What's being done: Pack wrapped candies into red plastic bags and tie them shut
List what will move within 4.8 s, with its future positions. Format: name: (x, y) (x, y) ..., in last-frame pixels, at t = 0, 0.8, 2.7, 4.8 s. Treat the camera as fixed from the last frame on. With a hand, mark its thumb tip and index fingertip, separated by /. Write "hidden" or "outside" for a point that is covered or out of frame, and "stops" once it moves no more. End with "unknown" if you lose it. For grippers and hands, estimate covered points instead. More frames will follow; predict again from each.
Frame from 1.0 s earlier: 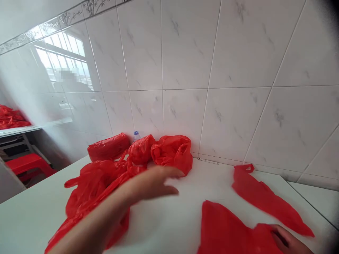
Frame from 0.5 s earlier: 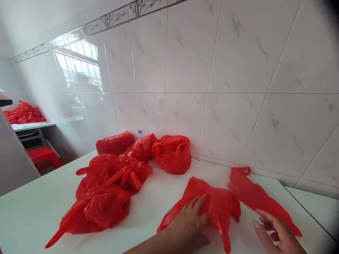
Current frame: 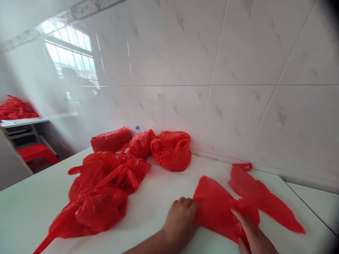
red plastic bag: (221, 209) (225, 211) (221, 229) (215, 214)
left hand: (198, 224)/(200, 214) (193, 195)/(195, 204) (207, 224)/(219, 223) (189, 189)/(186, 184)
right hand: (245, 234)/(234, 213) (267, 234)/(253, 229) (256, 215)/(239, 213) unknown

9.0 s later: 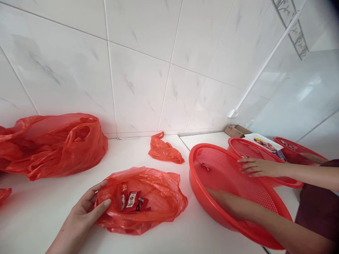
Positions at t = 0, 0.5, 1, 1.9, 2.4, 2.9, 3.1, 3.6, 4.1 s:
red plastic bag: (141, 200) (142, 200) (146, 199) (141, 199) (141, 193) (142, 218) (148, 211) (148, 205) (146, 202)
small bunch of wrapped candies: (204, 167) (202, 161) (200, 153) hidden hidden hidden hidden hidden hidden
left hand: (111, 198)/(109, 181) (111, 196)/(109, 182) (110, 199)/(111, 183) (92, 161)/(86, 146) (109, 156)/(130, 137) (136, 182)/(135, 169) (140, 190)/(146, 179) (130, 177)/(136, 180) (134, 178)/(134, 183)

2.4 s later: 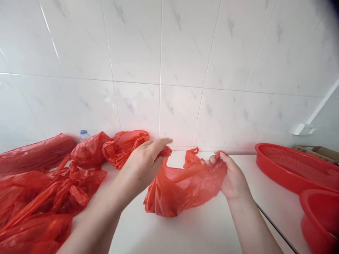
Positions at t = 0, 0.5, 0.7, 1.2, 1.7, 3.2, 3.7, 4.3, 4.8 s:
red plastic bag: (180, 187) (181, 213) (186, 211) (185, 207) (183, 205) (176, 204) (103, 195) (95, 199) (95, 199)
red plastic bag: (193, 157) (193, 157) (193, 157) (193, 157) (193, 157) (197, 166) (198, 165) (161, 191) (169, 188)
left hand: (162, 155)/(175, 144) (176, 179)/(177, 168) (179, 188)/(183, 180) (171, 176)/(176, 180) (174, 179)/(174, 183) (158, 201)/(167, 200) (122, 186)/(132, 168) (160, 175)/(155, 169) (157, 179)/(153, 181)
right hand: (220, 153)/(220, 160) (171, 178)/(176, 192) (183, 164)/(186, 181) (188, 168)/(176, 182) (186, 176)/(181, 169) (204, 169)/(204, 165) (202, 169)/(206, 162) (171, 197)/(170, 194) (196, 172)/(197, 176)

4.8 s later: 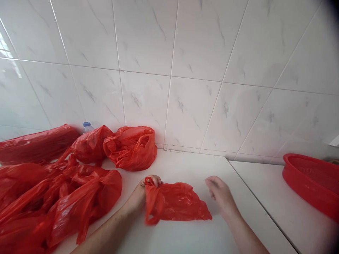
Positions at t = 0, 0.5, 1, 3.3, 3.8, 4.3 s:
red plastic bag: (175, 202) (192, 206) (186, 199) (205, 231) (194, 245) (198, 247)
left hand: (160, 187)/(155, 188) (174, 214)/(178, 211) (176, 210)/(182, 206) unknown
right hand: (207, 182)/(207, 186) (185, 194)/(180, 198) (185, 209)/(183, 204) (207, 238)/(198, 223) (212, 237)/(196, 217) (214, 205)/(220, 221)

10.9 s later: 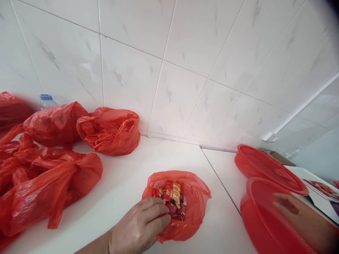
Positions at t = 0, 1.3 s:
red plastic bag: (177, 205) (188, 186)
red and yellow wrapped candies: (172, 198) (193, 184)
left hand: (163, 228)/(171, 221) (165, 141)/(164, 146)

